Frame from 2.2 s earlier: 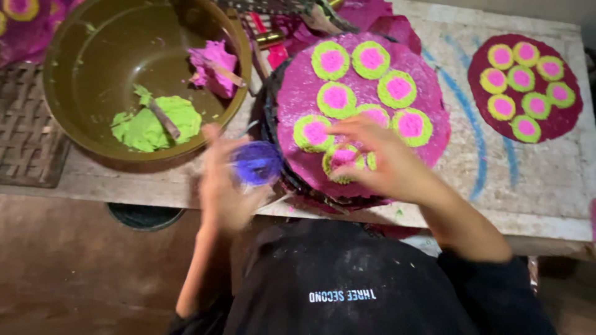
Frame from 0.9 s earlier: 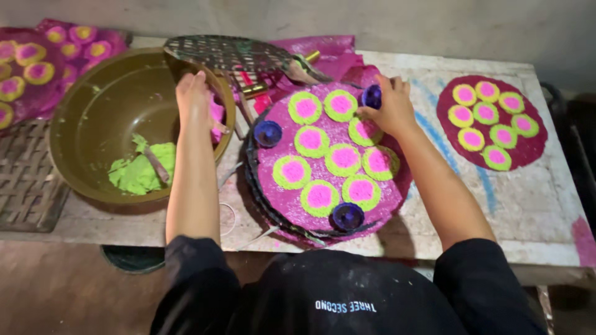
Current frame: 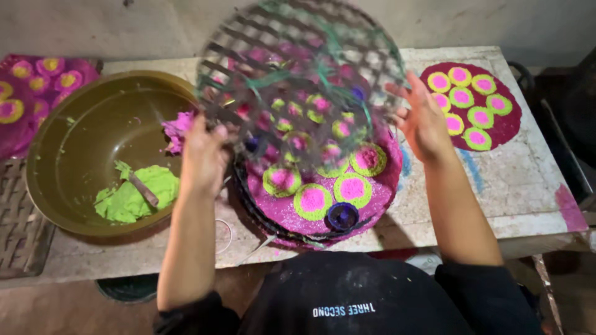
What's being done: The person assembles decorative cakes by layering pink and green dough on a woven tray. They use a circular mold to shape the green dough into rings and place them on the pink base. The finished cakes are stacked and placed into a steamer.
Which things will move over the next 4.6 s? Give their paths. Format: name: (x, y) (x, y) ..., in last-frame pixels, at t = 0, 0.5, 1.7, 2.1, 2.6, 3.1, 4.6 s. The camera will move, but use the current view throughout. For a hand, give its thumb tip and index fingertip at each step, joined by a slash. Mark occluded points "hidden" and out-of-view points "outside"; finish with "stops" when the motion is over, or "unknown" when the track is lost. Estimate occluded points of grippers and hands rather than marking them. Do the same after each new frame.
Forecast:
round woven lattice tray: (300, 82) (312, 164) (330, 160) stops
dark red mat with cakes: (470, 106) (470, 106) (489, 98) (475, 104) (483, 99) (420, 61) (324, 153)
left hand: (224, 129)/(222, 109) (248, 193)/(233, 171) (468, 102)/(463, 97) (434, 98)/(433, 97) (440, 86)/(439, 75) (338, 60)/(328, 29) (220, 243)/(210, 229)
right hand: (414, 93)/(406, 76) (388, 152)/(388, 137) (519, 118)/(521, 118) (524, 105)/(535, 102) (543, 77)/(543, 78) (498, 4)/(500, 1) (411, 101)/(410, 108)

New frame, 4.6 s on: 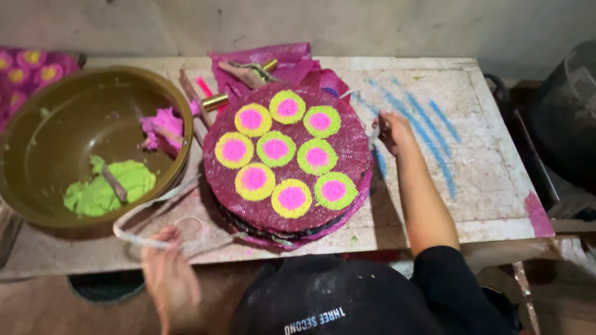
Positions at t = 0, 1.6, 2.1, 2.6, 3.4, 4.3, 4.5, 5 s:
round woven lattice tray: (275, 234) outside outside outside outside outside hidden hidden
dark red mat with cakes: (285, 158) outside outside outside outside outside outside hidden
stack of cake trays with string handles: (287, 186) outside outside outside outside outside outside hidden
left hand: (173, 245)/(165, 231) outside/(577, 168) outside outside (558, 38)/(535, 44) (566, 138)/(552, 128) outside/(595, 108) outside/(577, 110)

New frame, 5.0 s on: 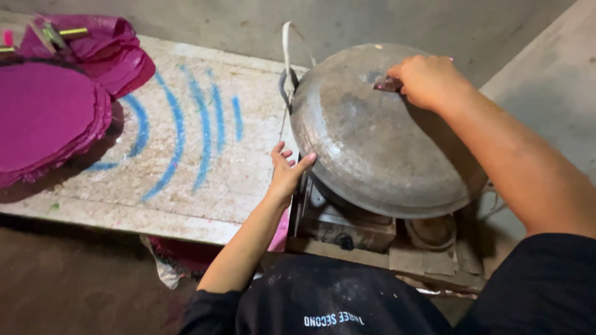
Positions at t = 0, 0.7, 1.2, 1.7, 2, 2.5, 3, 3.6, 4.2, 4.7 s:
metal steamer lid: (391, 130) (370, 133) (363, 137) hidden hidden hidden hidden hidden hidden hidden
wooden press half with brass barrel: hidden hidden hidden hidden (37, 44) (37, 44) (37, 44) (37, 44) (42, 46) outside
wooden press plunger: hidden hidden hidden hidden (21, 46) (21, 46) (21, 46) (21, 46) (27, 49) outside
left hand: (311, 158)/(281, 144) (303, 157)/(281, 145) (160, 274)/(166, 266) outside outside outside outside outside outside outside

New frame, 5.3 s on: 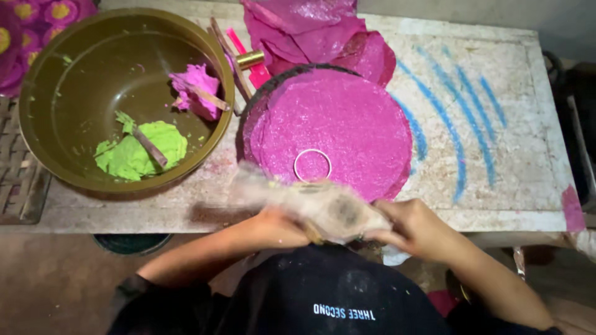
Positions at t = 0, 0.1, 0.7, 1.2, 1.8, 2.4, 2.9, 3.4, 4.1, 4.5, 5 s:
wooden press half with brass barrel: (312, 226) (278, 224) (113, 234) (52, 157) (81, 140) (78, 148) (70, 148) (72, 142) (98, 131) (80, 129) (81, 133)
wooden press plunger: (331, 210) (325, 240) (258, 241) (42, 79) (76, 76) (68, 86) (56, 85) (55, 76) (128, 79) (116, 73) (113, 77)
wooden spatula with green dough: (148, 146) (148, 146) (148, 146) (144, 144) (182, 120) (180, 164) (140, 130) (148, 138) (115, 93) (99, 121) (73, 122)
left hand: (329, 228)/(329, 182) (329, 251)/(337, 210) (142, 240)/(153, 234) (86, 149)/(74, 138) (91, 117)/(62, 98) (92, 113)/(75, 98) (84, 116)/(63, 98) (76, 115)/(48, 96) (111, 143)/(91, 90) (97, 134)/(95, 111) (96, 133)/(90, 103)
right hand: (373, 235)/(378, 217) (366, 252)/(368, 218) (288, 228)/(299, 203) (151, 133)/(147, 103) (206, 126)/(199, 117) (196, 173)/(192, 166) (153, 145)/(146, 134) (150, 147)/(155, 142) (146, 98)/(138, 90) (138, 135)/(121, 117) (117, 138)/(94, 108)

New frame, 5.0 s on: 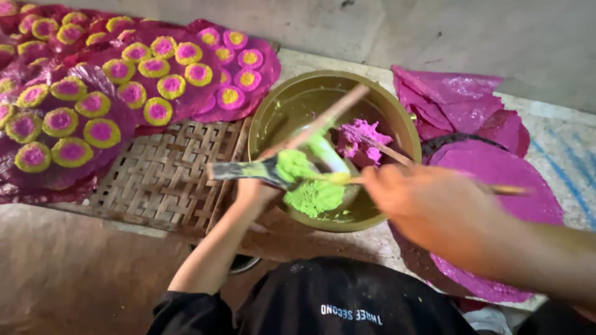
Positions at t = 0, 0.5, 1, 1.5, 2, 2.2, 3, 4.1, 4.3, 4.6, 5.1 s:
white ring mold: (470, 231) (470, 231) (470, 231) (470, 231) (470, 231) (470, 231) (470, 231) hidden hidden hidden (457, 236)
wooden press half with brass barrel: (275, 172) (265, 167) (285, 174) (264, 138) (271, 121) (257, 122) (246, 141) (396, 236) (471, 253) (534, 245) (581, 214)
wooden press plunger: (317, 130) (299, 119) (333, 131) (284, 81) (271, 73) (278, 70) (278, 74) (541, 227) (588, 295) outside outside
wooden spatula with green dough: (354, 180) (358, 174) (342, 177) (324, 177) (317, 174) (323, 161) (368, 101) (358, 189) stops
left hand: (300, 177)/(289, 149) (297, 168)/(292, 143) (310, 173)/(298, 136) (283, 130)/(271, 107) (286, 127)/(256, 98) (275, 135)/(273, 118) (267, 165)/(272, 142) (414, 261)/(414, 235) (492, 271)/(494, 253) (544, 268)/(557, 248) (456, 224)/(452, 212)
right hand: (397, 200)/(373, 170) (402, 195)/(381, 169) (366, 185)/(354, 170) (342, 199)/(334, 170) (338, 192)/(333, 171) (348, 188)/(342, 164) (394, 122)/(381, 101) (537, 244)/(560, 173) (574, 299)/outside outside outside/(573, 245)

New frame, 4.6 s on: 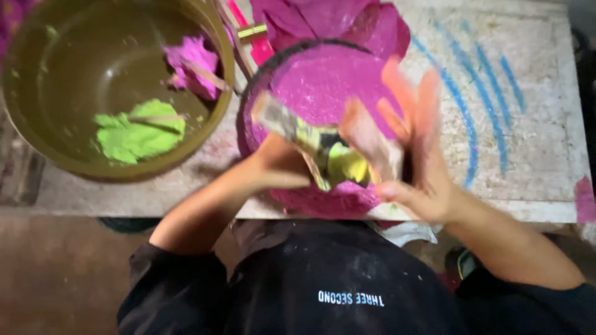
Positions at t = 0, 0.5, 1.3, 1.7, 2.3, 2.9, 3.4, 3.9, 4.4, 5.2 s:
white ring mold: hidden (319, 156) (310, 159) (310, 159) (310, 159) (310, 159) (313, 154) (305, 112) (311, 141) (313, 141)
wooden press half with brass barrel: (321, 154) (420, 113) (333, 169) (321, 142) (313, 133) (327, 153) (426, 137) (441, 134) (430, 137) (314, 129)
wooden press plunger: (371, 149) (479, 126) (368, 141) (345, 120) (335, 119) (348, 136) (476, 128) (488, 138) (475, 135) (333, 113)
pile of round pink mats on a tray: (326, 121) (326, 121) (326, 121) (326, 121) (326, 121) (326, 121) (326, 121) (339, 125) (347, 120) (347, 120)
left hand: (331, 178)/(345, 154) (312, 143)/(308, 130) (276, 107)/(303, 71) (256, 84)/(265, 74) (251, 77)/(263, 79) (271, 93)/(291, 90) (310, 176)/(308, 117) (266, 120)/(254, 85) (311, 167)/(314, 157) (246, 70)/(267, 77)
right hand: (387, 189)/(406, 111) (451, 191)/(418, 149) (403, 156)/(375, 189) (385, 133)/(375, 166) (359, 133)/(370, 160) (380, 146)/(379, 176) (491, 175)/(415, 173) (466, 190)/(420, 166) (454, 193)/(421, 170) (362, 121)/(362, 153)

